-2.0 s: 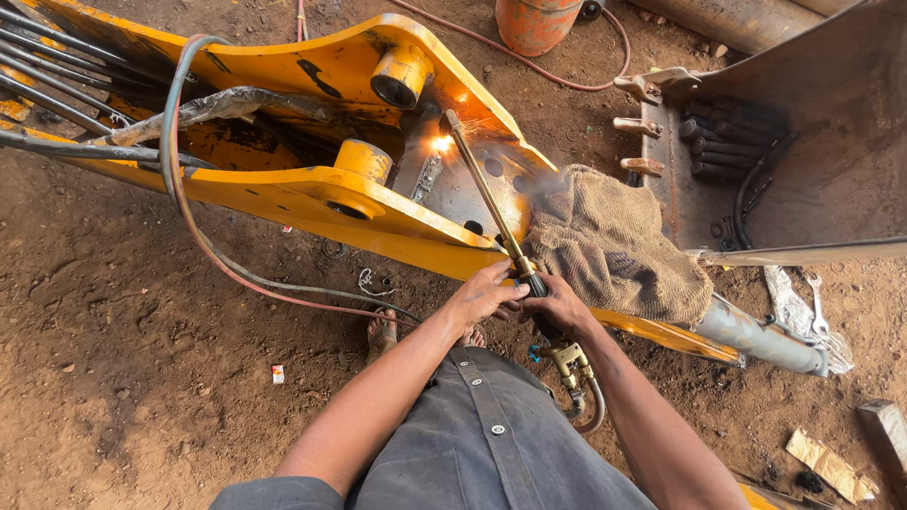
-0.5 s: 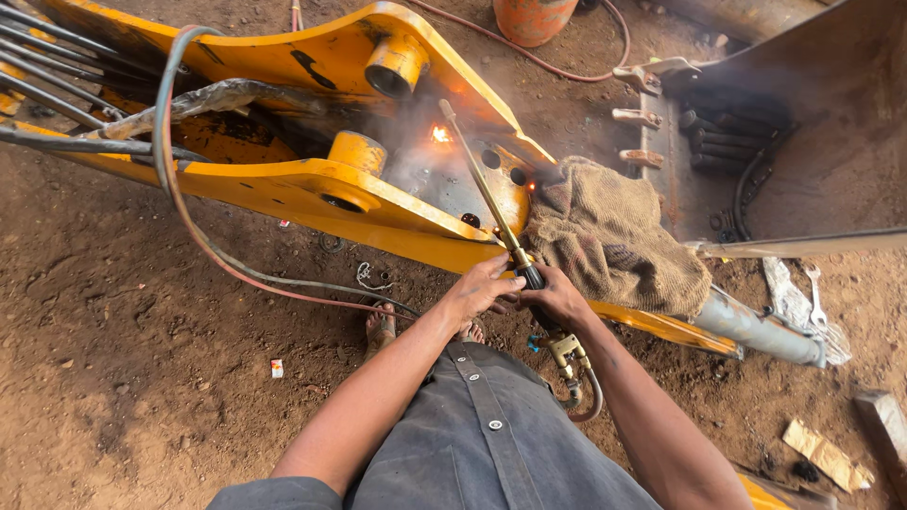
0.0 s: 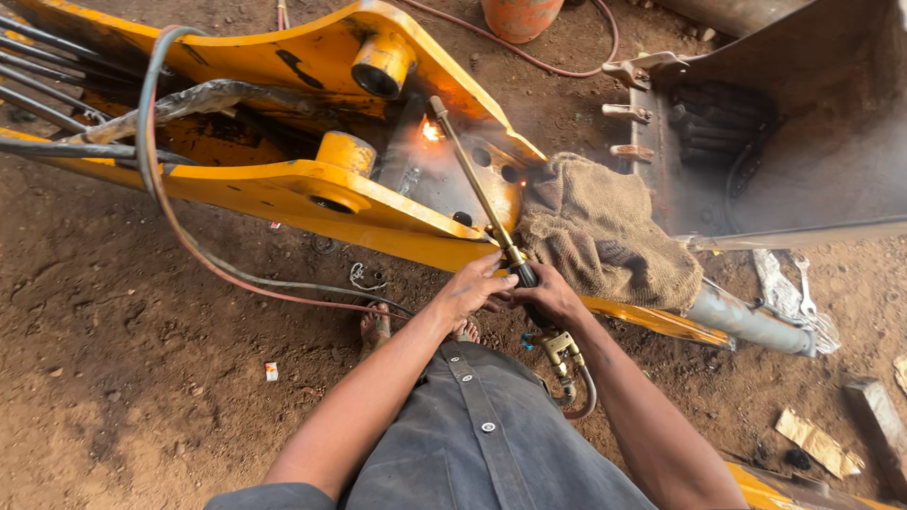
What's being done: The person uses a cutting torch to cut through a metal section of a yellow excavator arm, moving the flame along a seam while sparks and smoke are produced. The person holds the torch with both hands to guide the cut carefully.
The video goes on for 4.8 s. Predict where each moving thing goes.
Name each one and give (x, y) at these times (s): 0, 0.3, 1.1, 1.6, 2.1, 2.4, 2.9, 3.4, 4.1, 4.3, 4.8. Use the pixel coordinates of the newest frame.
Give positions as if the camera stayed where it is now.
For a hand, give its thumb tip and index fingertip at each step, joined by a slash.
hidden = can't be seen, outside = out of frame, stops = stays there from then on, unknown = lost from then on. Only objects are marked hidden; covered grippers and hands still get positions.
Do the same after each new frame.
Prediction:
brass cutting torch with black handle: (512, 252) (509, 250) (504, 254) (498, 254) stops
right hand: (508, 298)/(510, 277) (510, 295)/(510, 274) (500, 293)/(501, 277) (492, 296)/(493, 276) (496, 295)/(494, 273) (497, 293)/(497, 274) (501, 295)/(499, 276) (502, 298)/(511, 248) stops

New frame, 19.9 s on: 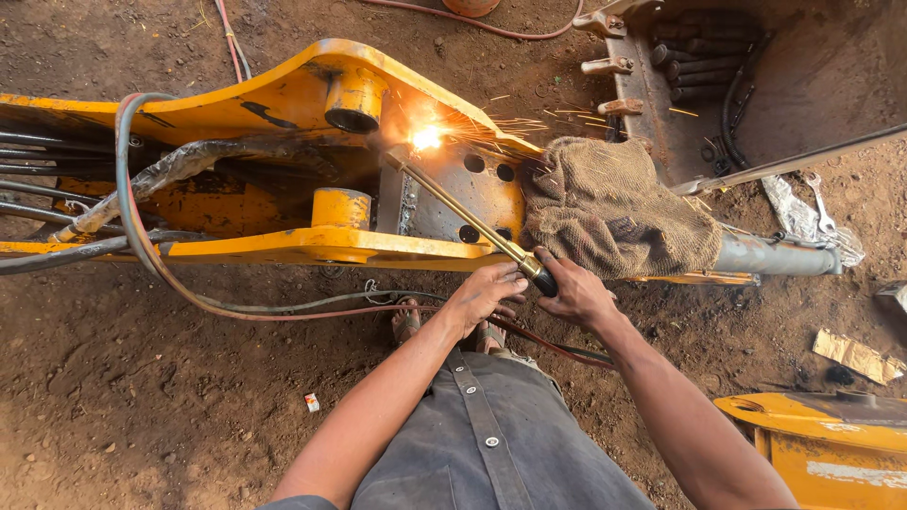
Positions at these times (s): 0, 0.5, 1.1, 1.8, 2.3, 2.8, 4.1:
brass cutting torch with black handle: (520, 256) (520, 257) (519, 260) (516, 268) stops
left hand: (524, 284)/(525, 266) (522, 284)/(526, 268) (519, 285)/(523, 271) (511, 286)/(518, 277) (507, 290)/(516, 283) stops
right hand: (542, 302)/(540, 242) (540, 300)/(541, 242) (539, 305)/(540, 248) (531, 313)/(541, 257) (529, 322)/(542, 265) (529, 324)/(542, 269) (536, 319)/(543, 261)

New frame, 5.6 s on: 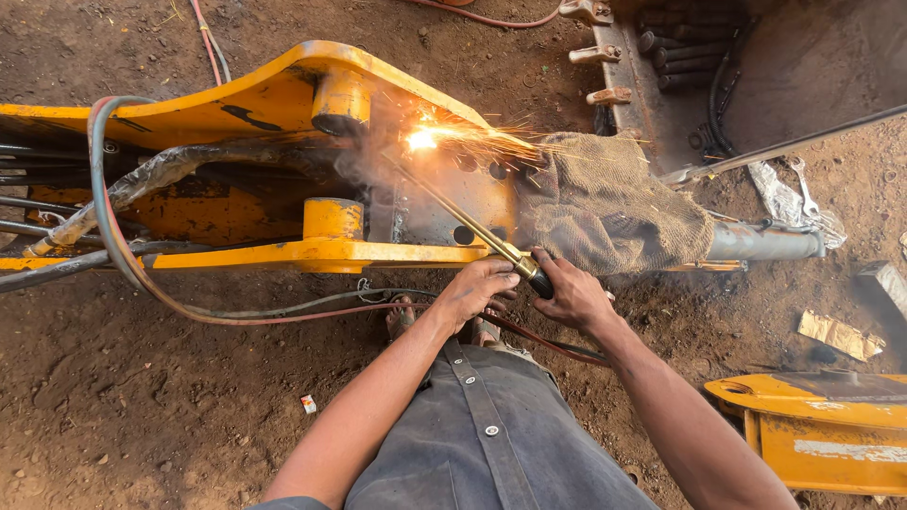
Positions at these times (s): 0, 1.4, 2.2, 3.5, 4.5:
brass cutting torch with black handle: (517, 258) (504, 273) stops
left hand: (516, 279)/(522, 270) (497, 292)/(508, 288) stops
right hand: (536, 302)/(535, 244) (517, 324)/(533, 267) stops

